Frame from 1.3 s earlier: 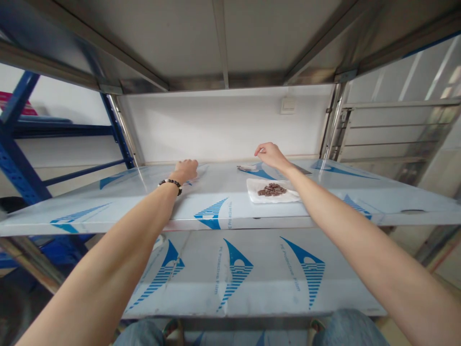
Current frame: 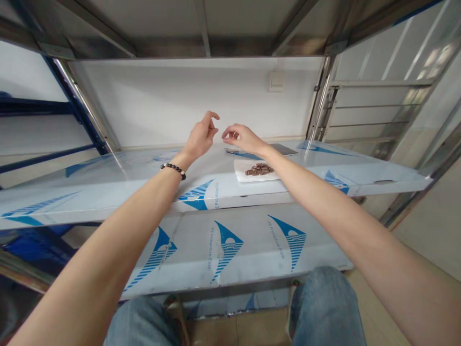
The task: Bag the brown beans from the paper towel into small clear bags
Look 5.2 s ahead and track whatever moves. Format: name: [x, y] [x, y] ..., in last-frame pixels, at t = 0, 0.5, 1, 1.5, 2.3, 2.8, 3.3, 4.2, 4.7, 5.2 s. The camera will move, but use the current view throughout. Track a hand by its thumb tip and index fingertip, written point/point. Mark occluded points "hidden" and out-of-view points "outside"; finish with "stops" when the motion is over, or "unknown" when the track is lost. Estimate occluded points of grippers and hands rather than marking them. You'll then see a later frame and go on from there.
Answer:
small clear plastic bag: [218, 137] [220, 139] [230, 140] [226, 144] [225, 140] [224, 139] [220, 139] [223, 145] [216, 148] [224, 149]
left hand: [214, 132]/[219, 120] [218, 129]/[216, 116] [220, 133]/[218, 131] [219, 141]/[216, 144] [223, 148]/[230, 129] [218, 140]/[228, 130] [217, 139]/[222, 136] [223, 149]/[230, 143] [216, 153]/[218, 153] [225, 155]/[227, 157]
right hand: [225, 142]/[221, 138] [227, 142]/[227, 142] [238, 134]/[238, 137] [227, 132]/[229, 132] [228, 143]/[227, 138] [221, 137]/[228, 143] [225, 137]/[217, 140] [229, 157]/[225, 158] [247, 160]/[250, 159] [255, 174]/[257, 167]

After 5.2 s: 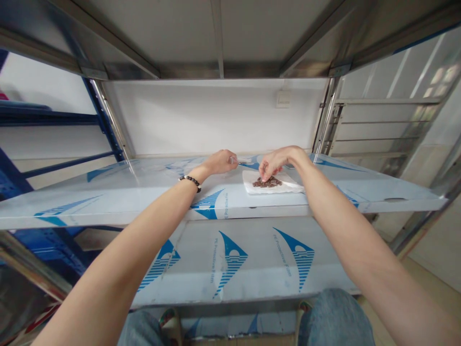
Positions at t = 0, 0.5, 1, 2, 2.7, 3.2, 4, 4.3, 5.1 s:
right hand: [263, 186]/[265, 179] [260, 186]/[262, 180] [257, 185]/[256, 178] [243, 165]/[249, 167] [254, 189]/[254, 185] [247, 179]/[252, 176] [240, 165]/[241, 162] [239, 158]/[243, 154] [250, 192]/[255, 185]

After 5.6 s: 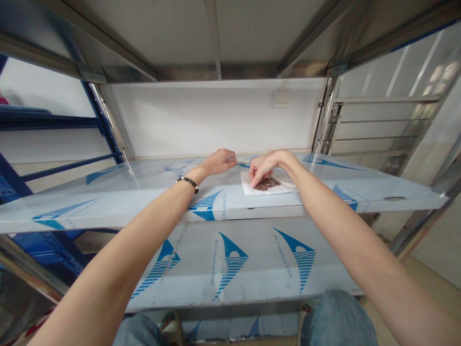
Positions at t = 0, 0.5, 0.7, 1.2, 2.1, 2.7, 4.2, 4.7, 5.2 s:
small clear plastic bag: [230, 160] [236, 158] [241, 151] [237, 156] [239, 156] [236, 159] stops
left hand: [233, 164]/[234, 167] [240, 162]/[238, 162] [244, 150]/[244, 154] [246, 154]/[246, 156] [249, 146]/[248, 149] [250, 152]/[246, 154] stops
right hand: [252, 192]/[257, 185] [241, 170]/[248, 168] [243, 135]/[252, 139] [236, 140]/[241, 141] [253, 167]/[256, 165] [262, 185]/[267, 177] [238, 136]/[237, 146] [249, 161]/[249, 162] [261, 185]/[263, 175]

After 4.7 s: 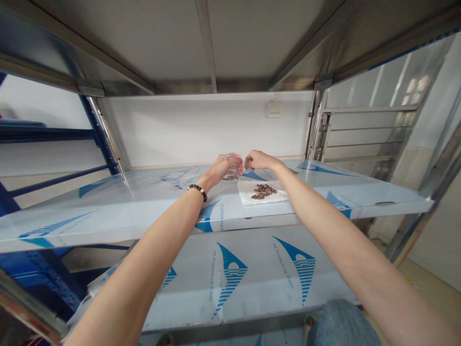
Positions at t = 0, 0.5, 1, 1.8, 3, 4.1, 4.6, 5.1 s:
small clear plastic bag: [230, 169] [231, 169] [231, 169] [231, 169] [237, 165] stops
left hand: [244, 162]/[242, 163] [245, 163]/[242, 164] [245, 163]/[242, 164] [245, 163]/[243, 165] [238, 150]/[235, 160] [231, 150]/[229, 153] stops
right hand: [245, 170]/[246, 170] [258, 193]/[259, 183] [256, 194]/[259, 184] [240, 147]/[245, 149] [236, 155]/[240, 152] [237, 145]/[242, 150] [231, 151]/[237, 156] [232, 149]/[236, 152]

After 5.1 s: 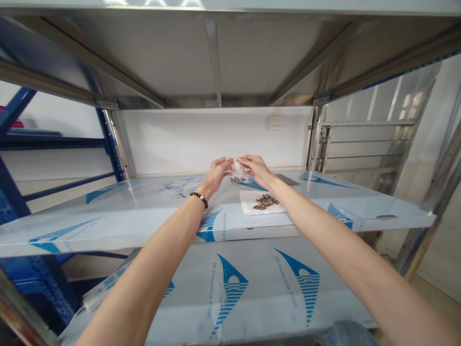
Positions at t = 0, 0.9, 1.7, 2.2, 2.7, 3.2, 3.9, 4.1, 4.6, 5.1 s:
left hand: [236, 161]/[233, 164] [237, 161]/[232, 166] [239, 163]/[236, 167] [239, 163]/[234, 169] [237, 161]/[235, 167] [242, 164]/[239, 170] [237, 161]/[232, 169] [236, 159]/[233, 168] [226, 158]/[228, 165] [232, 170]/[234, 176]
right hand: [236, 159]/[239, 163] [235, 162]/[242, 165] [235, 164]/[238, 167] [235, 165]/[241, 168] [237, 163]/[243, 166] [236, 162]/[241, 168] [241, 168]/[243, 167] [240, 165]/[243, 166] [246, 159]/[246, 156] [247, 179]/[241, 178]

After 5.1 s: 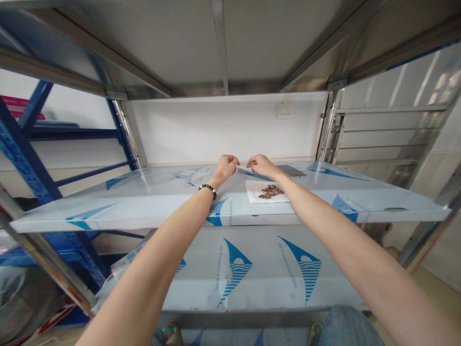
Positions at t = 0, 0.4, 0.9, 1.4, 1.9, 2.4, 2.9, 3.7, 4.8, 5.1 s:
small clear plastic bag: hidden [196, 178] [188, 179] [233, 166] [243, 166] [236, 163] [235, 163] [235, 169] [235, 168] [245, 173]
left hand: [239, 161]/[240, 168] [189, 175]/[198, 173] [185, 175]/[183, 177] [229, 164]/[230, 168] [244, 177]/[246, 160] [231, 163]/[236, 161] [233, 161]/[237, 160] [235, 172]/[240, 171] [233, 173]/[236, 173] [243, 176]/[247, 178]
right hand: [254, 170]/[247, 170] [251, 173]/[246, 174] [252, 173]/[247, 173] [242, 163]/[246, 170] [248, 163]/[247, 165] [240, 163]/[240, 160] [242, 162]/[231, 161] [239, 175]/[233, 177] [255, 182]/[256, 181] [262, 196]/[267, 189]

